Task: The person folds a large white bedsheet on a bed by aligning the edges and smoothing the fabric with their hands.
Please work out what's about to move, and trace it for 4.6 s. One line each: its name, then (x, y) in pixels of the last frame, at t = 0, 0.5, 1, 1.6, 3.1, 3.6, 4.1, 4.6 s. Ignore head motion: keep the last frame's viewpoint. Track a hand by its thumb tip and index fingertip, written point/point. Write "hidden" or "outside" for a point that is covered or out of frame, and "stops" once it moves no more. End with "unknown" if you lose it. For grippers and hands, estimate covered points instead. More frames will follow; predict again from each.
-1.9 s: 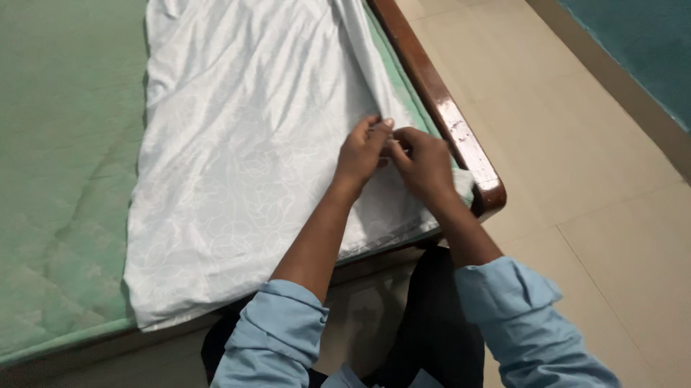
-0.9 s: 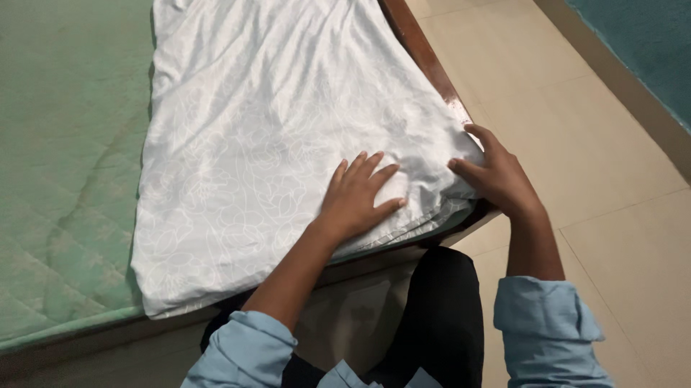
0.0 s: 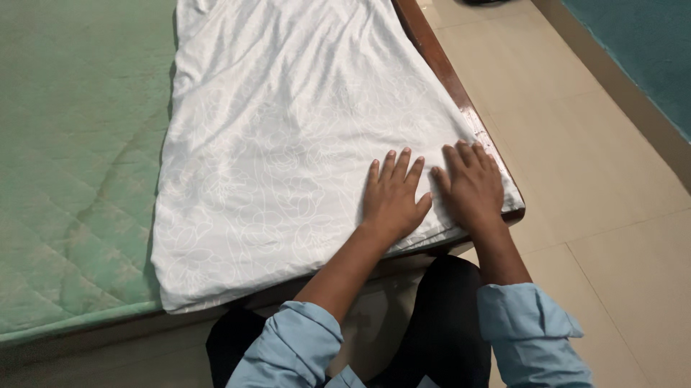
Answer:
white patterned bedsheet: (308, 140) (320, 130) (309, 136) (301, 140) (277, 145) (296, 137) (295, 137) (305, 130)
left hand: (431, 195)/(421, 156) (331, 184)/(321, 156) (216, 213)/(185, 193) (169, 250)/(149, 236) (362, 231)/(367, 221) (328, 246)/(347, 220) (279, 243)/(283, 219) (225, 212)/(197, 189)
right hand: (434, 169)/(447, 146) (329, 177)/(328, 153) (404, 154)/(417, 131) (312, 228)/(312, 200) (450, 181)/(442, 182) (470, 186)/(459, 182) (475, 194)/(464, 193) (373, 222)/(376, 190)

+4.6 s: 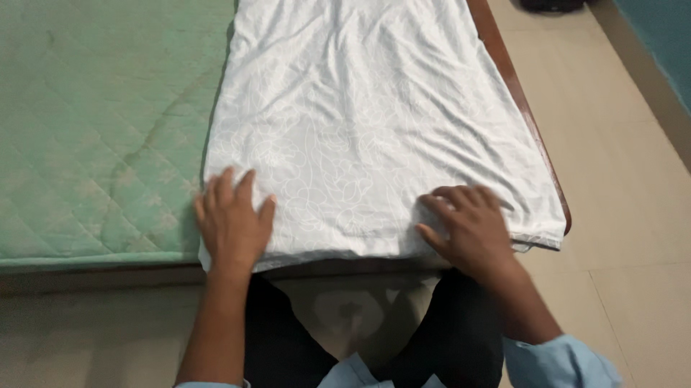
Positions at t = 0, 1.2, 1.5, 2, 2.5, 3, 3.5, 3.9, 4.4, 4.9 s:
white patterned bedsheet: (367, 129) (360, 102) (358, 89) (362, 71) (367, 89) (376, 88) (363, 93) (352, 108) (357, 100) (359, 104)
left hand: (274, 199)/(249, 173) (224, 225)/(211, 200) (218, 226)/(203, 201) (345, 168)/(323, 136) (314, 191)/(289, 160) (328, 151)/(304, 124) (266, 141)/(234, 115) (314, 138)/(303, 111) (284, 120)/(251, 97) (344, 141)/(323, 114)
right hand: (420, 231)/(426, 199) (347, 208)/(352, 173) (335, 209)/(337, 172) (381, 161)/(390, 130) (441, 165)/(458, 139) (390, 142)/(397, 118) (434, 127)/(447, 105) (315, 137)/(310, 114) (416, 108)/(429, 86) (376, 124)/(376, 104)

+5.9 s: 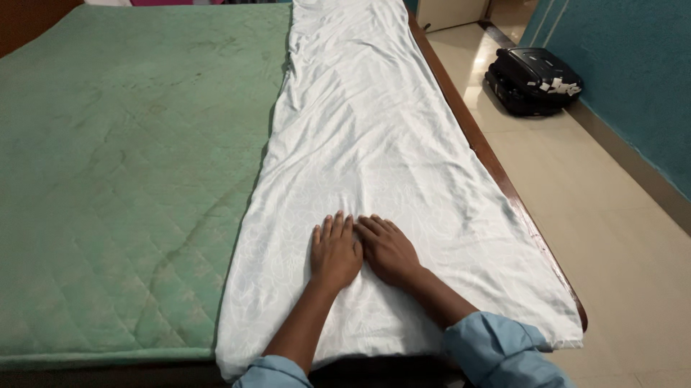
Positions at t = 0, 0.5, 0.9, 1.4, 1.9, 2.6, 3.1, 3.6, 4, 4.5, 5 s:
white patterned bedsheet: (373, 178) (376, 170) (373, 174) (382, 171) (367, 179) (363, 186) (358, 193) (334, 211) (337, 214) (325, 218) (343, 217)
left hand: (361, 240)/(348, 215) (311, 255)/(288, 231) (372, 277)/(361, 241) (308, 295)/(292, 267) (354, 279)/(343, 250) (268, 288)/(241, 266) (347, 298)/(336, 265) (298, 312)/(273, 279) (244, 314)/(216, 287) (256, 302)/(239, 272) (245, 292)/(214, 265)
right hand: (364, 243)/(361, 222) (457, 228)/(467, 209) (370, 269)/(366, 242) (495, 269)/(507, 246) (356, 270)/(357, 245) (458, 260)/(478, 240) (353, 287)/(356, 261) (360, 288)/(365, 260) (280, 314)/(276, 282) (259, 307)/(254, 277) (286, 306)/(284, 277)

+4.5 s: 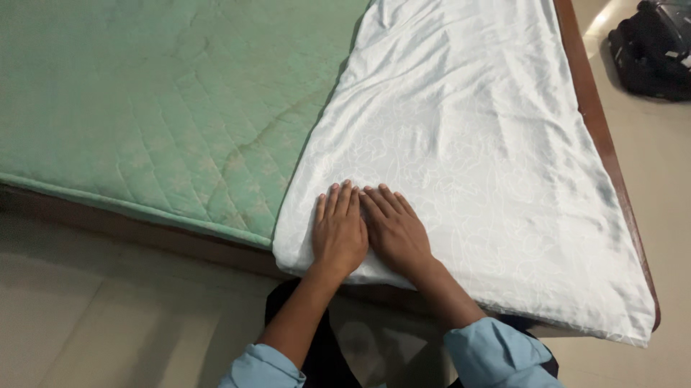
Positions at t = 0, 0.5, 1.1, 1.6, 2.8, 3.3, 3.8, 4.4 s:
white patterned bedsheet: (453, 145) (474, 149) (468, 150) (471, 149) (456, 142) (453, 137) (471, 134) (477, 129)
left hand: (362, 215)/(350, 184) (354, 204)/(326, 171) (358, 186)/(336, 158) (400, 179)/(387, 151) (362, 162)/(337, 136) (424, 192)/(408, 159) (421, 179)/(403, 150) (411, 175)/(396, 148)
right hand: (367, 221)/(366, 191) (394, 226)/(395, 198) (393, 227)/(398, 197) (396, 229)/(401, 199) (439, 187)/(453, 164) (439, 190)/(449, 164) (464, 190)/(465, 170) (439, 202)/(448, 175)

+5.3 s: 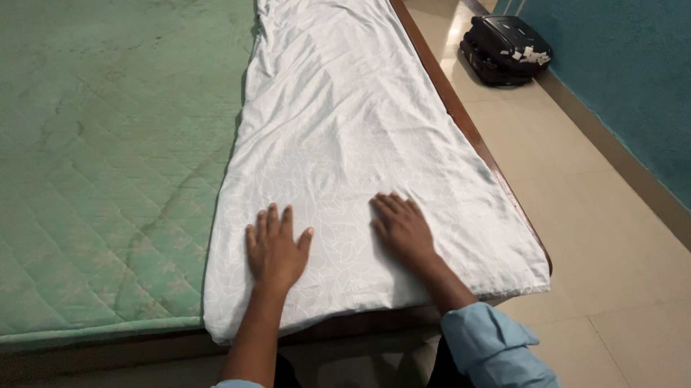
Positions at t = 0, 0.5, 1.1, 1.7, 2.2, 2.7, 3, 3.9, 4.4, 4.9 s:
white patterned bedsheet: (348, 153) (354, 157) (344, 160) (343, 154) (346, 150) (338, 151) (341, 149) (343, 156) (333, 165) (336, 170)
left hand: (311, 230)/(286, 208) (339, 238)/(323, 210) (332, 240)/(325, 205) (328, 229)/(316, 203) (366, 225)/(349, 195) (370, 219)/(349, 189) (369, 216)/(348, 187) (327, 187)/(317, 162) (271, 178)/(241, 159) (289, 159)/(266, 139)
right hand: (373, 220)/(373, 199) (352, 232)/(348, 209) (335, 224)/(329, 203) (435, 200)/(445, 182) (381, 197)/(384, 176) (425, 184)/(434, 167) (360, 182)/(362, 159) (327, 177)/(326, 157) (326, 180)/(331, 162) (326, 184)/(332, 166)

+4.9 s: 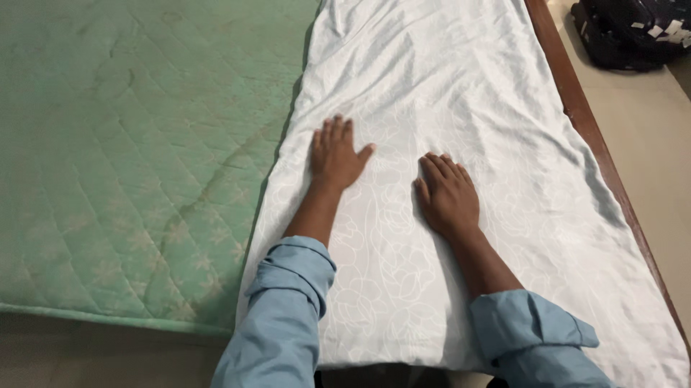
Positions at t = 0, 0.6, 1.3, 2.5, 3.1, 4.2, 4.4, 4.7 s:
white patterned bedsheet: (430, 162) (440, 158) (429, 156) (419, 163) (421, 154) (444, 13) stops
left hand: (371, 144)/(344, 117) (306, 99)/(307, 93) (359, 107)/(339, 78) (323, 209)/(291, 179) (421, 262)/(404, 222) outside/(601, 256) unknown
right hand: (418, 180)/(425, 156) (419, 180)/(425, 157) (417, 175)/(423, 151) (456, 201)/(471, 178) (422, 255)/(426, 222) outside unknown

